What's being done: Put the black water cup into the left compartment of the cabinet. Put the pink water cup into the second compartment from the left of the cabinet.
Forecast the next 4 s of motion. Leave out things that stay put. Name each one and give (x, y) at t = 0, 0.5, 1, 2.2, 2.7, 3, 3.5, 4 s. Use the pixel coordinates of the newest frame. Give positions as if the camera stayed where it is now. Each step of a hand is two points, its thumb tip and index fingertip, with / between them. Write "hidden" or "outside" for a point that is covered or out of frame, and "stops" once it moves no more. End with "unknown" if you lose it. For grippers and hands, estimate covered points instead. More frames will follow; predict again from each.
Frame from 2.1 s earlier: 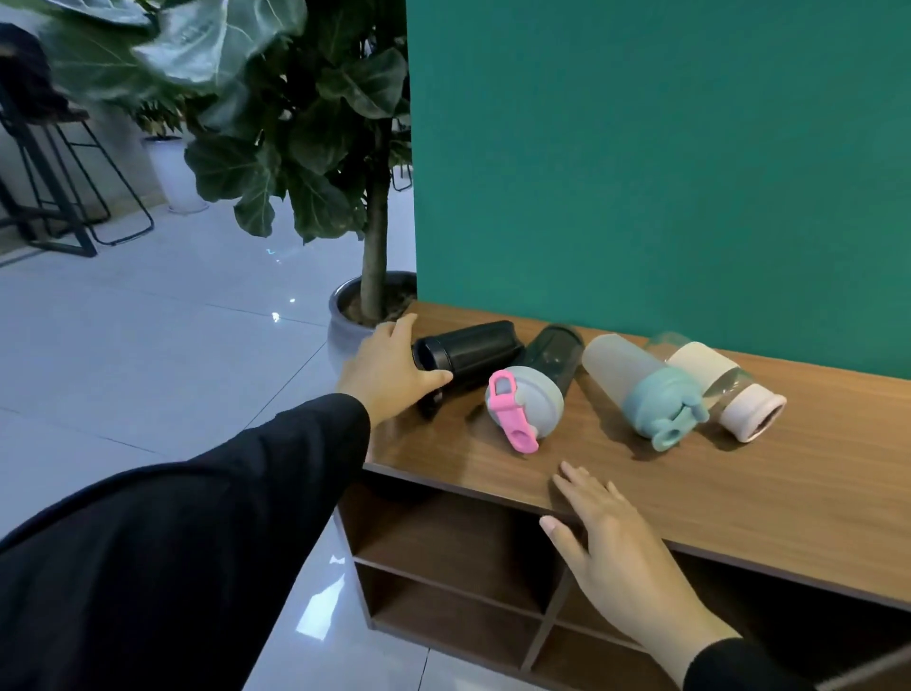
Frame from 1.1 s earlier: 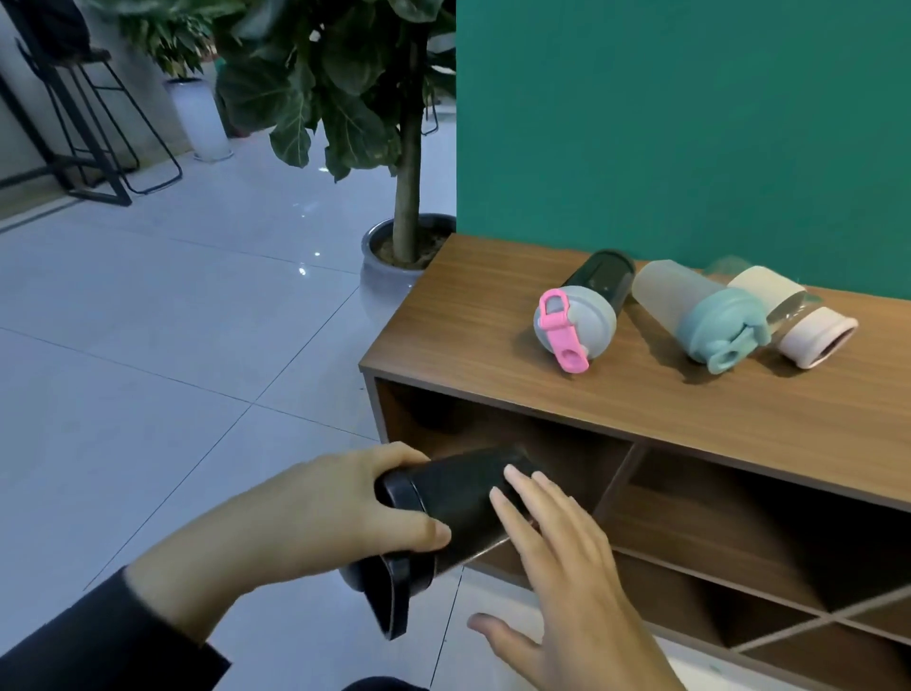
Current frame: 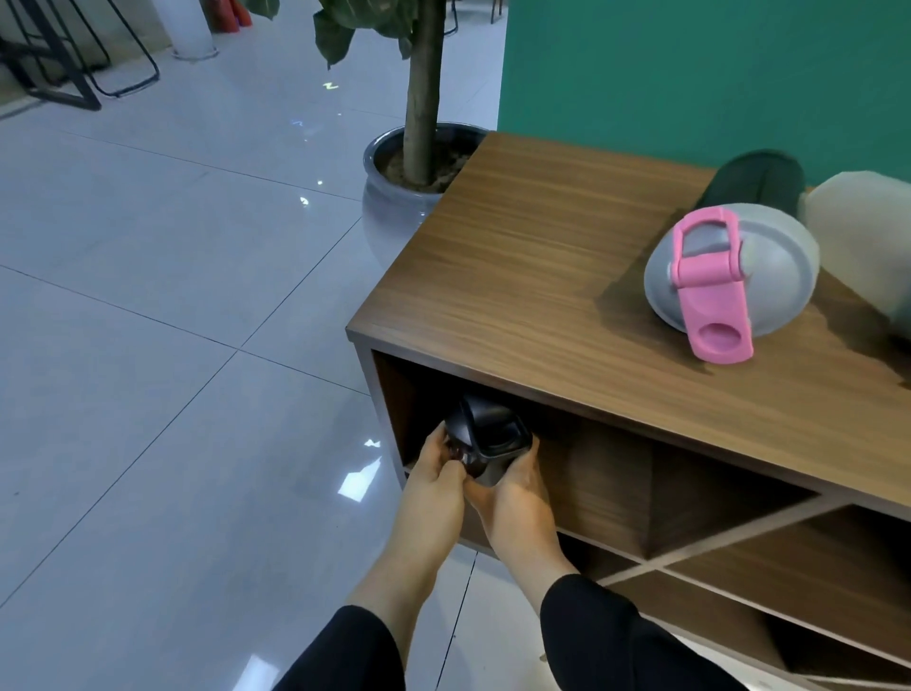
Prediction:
dark shaker cup with grey and pink lid: (740, 249) (740, 249) (740, 249) (782, 257) (628, 666) (615, 568) (602, 477) (612, 463)
left hand: (455, 462)/(453, 417) (464, 453)/(462, 417) (451, 461)/(448, 437) (537, 519)/(564, 544) (574, 521)/(644, 569) unknown
right hand: (453, 475)/(508, 427) (482, 473)/(517, 430) (493, 489)/(527, 443) (743, 443)/(906, 232) unknown

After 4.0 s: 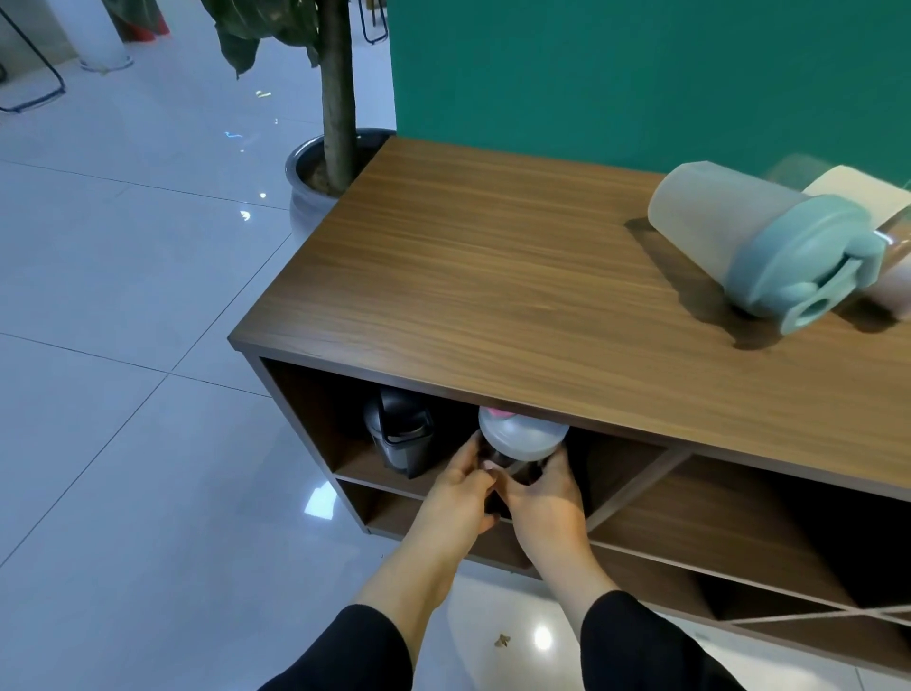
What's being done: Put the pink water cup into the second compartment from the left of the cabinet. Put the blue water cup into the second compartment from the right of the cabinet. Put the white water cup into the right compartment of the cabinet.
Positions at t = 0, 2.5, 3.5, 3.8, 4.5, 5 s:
frosted shaker cup with blue lid: (764, 242) (735, 602) (671, 486) stops
glass cup with white sleeve and lid: (865, 217) (865, 217) (865, 217) (865, 217) outside outside
left hand: (490, 474)/(482, 426) (632, 593)/(629, 622) (574, 558)/(592, 586) (576, 560)/(591, 590) (584, 557)/(609, 594) (737, 652)/(695, 599)
right hand: (486, 465)/(526, 431) (710, 643)/(800, 579) (655, 574)/(665, 601) outside outside outside

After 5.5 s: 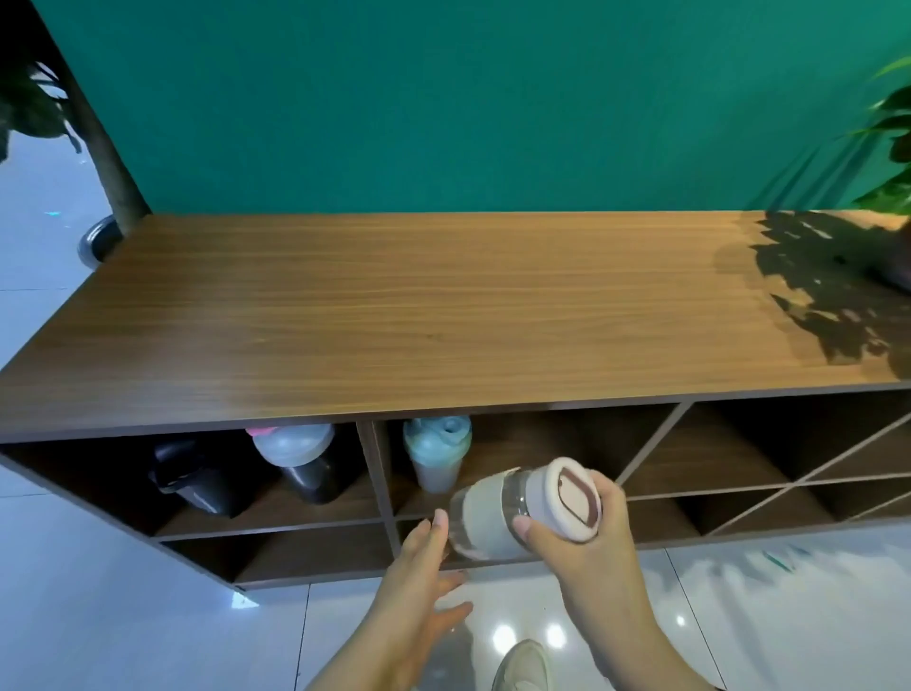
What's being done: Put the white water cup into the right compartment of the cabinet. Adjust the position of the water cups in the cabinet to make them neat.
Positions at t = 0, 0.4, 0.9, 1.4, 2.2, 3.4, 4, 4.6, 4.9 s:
frosted shaker cup with blue lid: (437, 450) (437, 450) (437, 450) (437, 450) (437, 450) (444, 451) (459, 448) stops
glass cup with white sleeve and lid: (521, 510) (550, 444) (541, 441) (541, 442) (548, 445) stops
left hand: (446, 507)/(436, 516) (446, 537)/(452, 547) (443, 530)/(449, 540) (450, 549)/(452, 538) (553, 459)/(533, 422) (439, 491)/(426, 455) (441, 506)/(427, 478) (276, 507)/(258, 482) (288, 494)/(272, 456)
right hand: (512, 528)/(564, 473) (528, 452)/(573, 410) (517, 431)/(561, 400) (543, 455)/(599, 435) (584, 443)/(569, 444) (462, 487)/(472, 446) (475, 506)/(483, 478) (303, 520)/(335, 462) (311, 506)/(343, 455)

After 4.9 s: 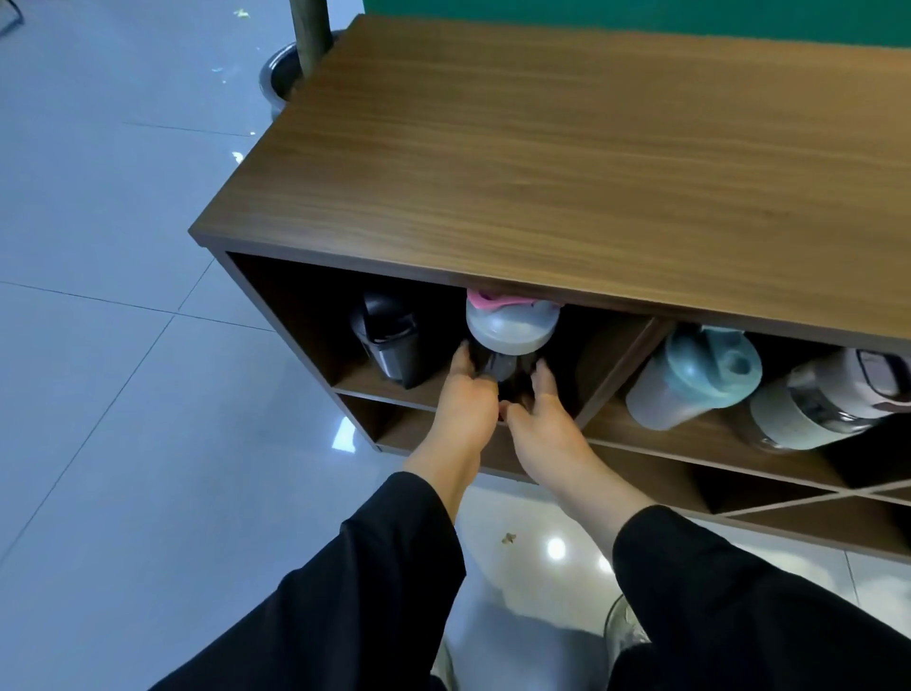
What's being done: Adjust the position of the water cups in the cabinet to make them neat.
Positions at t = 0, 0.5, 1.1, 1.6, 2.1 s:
left hand: (486, 383)/(465, 337) (492, 390)/(477, 344) (460, 401)/(459, 383) (384, 377)/(355, 342) (379, 374)/(365, 332)
right hand: (509, 403)/(544, 354) (512, 402)/(547, 358) (507, 427)/(506, 397) (417, 377)/(441, 326) (415, 392)/(436, 330)

